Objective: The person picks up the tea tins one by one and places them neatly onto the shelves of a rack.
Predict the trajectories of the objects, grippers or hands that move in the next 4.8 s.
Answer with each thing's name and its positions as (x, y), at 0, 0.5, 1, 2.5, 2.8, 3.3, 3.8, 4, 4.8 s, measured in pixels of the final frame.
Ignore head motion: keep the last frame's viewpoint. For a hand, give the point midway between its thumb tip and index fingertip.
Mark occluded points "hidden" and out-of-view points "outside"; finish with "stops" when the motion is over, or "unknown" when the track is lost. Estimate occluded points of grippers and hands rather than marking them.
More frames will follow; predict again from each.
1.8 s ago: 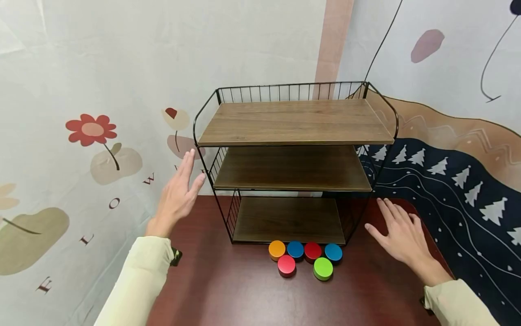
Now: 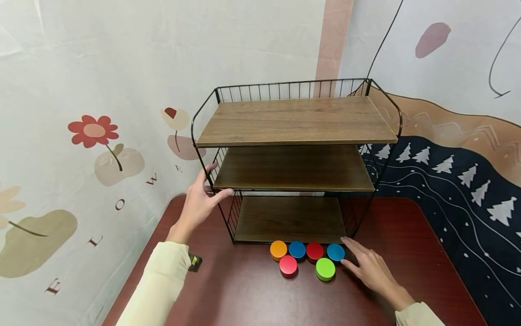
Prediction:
blue round tea tin: (335, 254) (335, 254) (335, 254) (340, 257) (343, 256) (342, 246) (343, 234) (344, 230) (351, 195)
right hand: (335, 251) (331, 251) (327, 254) (333, 257) (336, 256) (333, 248) (335, 237) (335, 233) (343, 198)

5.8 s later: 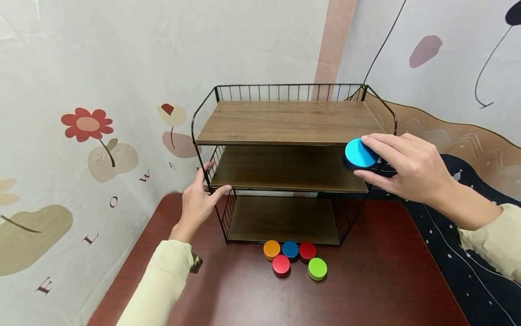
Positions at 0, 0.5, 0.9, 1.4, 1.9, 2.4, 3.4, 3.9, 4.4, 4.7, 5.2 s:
blue round tea tin: (360, 155) (369, 136) (374, 124) stops
right hand: (355, 157) (364, 137) (368, 123) (367, 120) (367, 121) (370, 117) (364, 164) (342, 190) (334, 209) (329, 218) (321, 237)

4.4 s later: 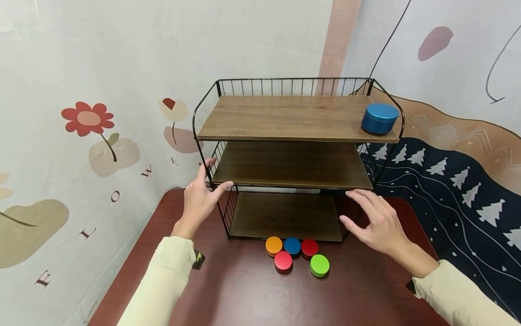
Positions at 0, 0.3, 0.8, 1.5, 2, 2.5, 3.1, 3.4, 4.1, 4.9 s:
lime green round tea tin: (319, 265) (319, 265) (319, 265) (319, 265) (319, 265) (319, 263) (320, 265) (321, 265) (319, 253) (324, 227)
right hand: (337, 206) (332, 216) (324, 234) (314, 259) (311, 265) (310, 266) (310, 267) (312, 267) (310, 255) (315, 228)

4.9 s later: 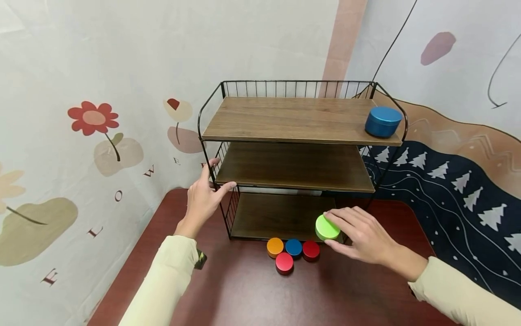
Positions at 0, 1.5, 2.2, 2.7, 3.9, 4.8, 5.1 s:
lime green round tea tin: (328, 228) (340, 158) (346, 127) (347, 121) stops
right hand: (318, 229) (332, 157) (339, 125) (339, 117) (355, 115) (349, 176) (337, 194)

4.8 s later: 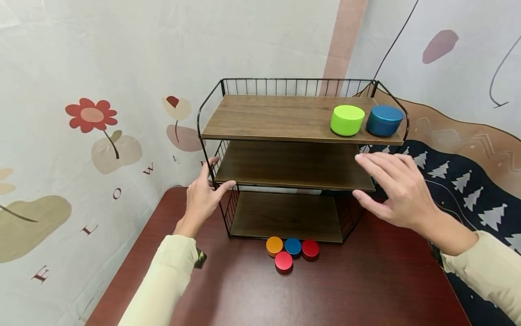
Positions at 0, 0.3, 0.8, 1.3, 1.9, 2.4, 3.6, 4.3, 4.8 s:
right hand: (350, 175) (338, 194) (325, 215) (313, 231) (305, 244) (302, 252) (301, 250) (300, 252) (297, 255)

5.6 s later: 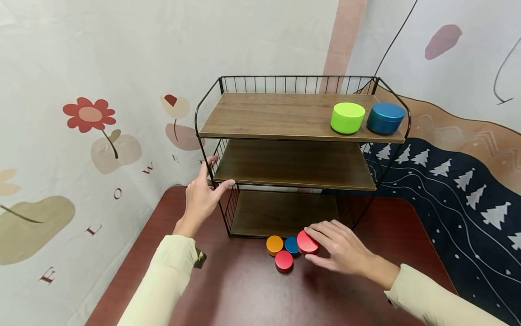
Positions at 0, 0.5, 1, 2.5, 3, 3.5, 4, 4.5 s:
red round tea tin: (308, 242) (305, 227) (305, 208) (314, 144) (313, 129) (311, 119) stops
right hand: (297, 245) (295, 231) (294, 210) (304, 143) (303, 129) (302, 116) (301, 118) (303, 114)

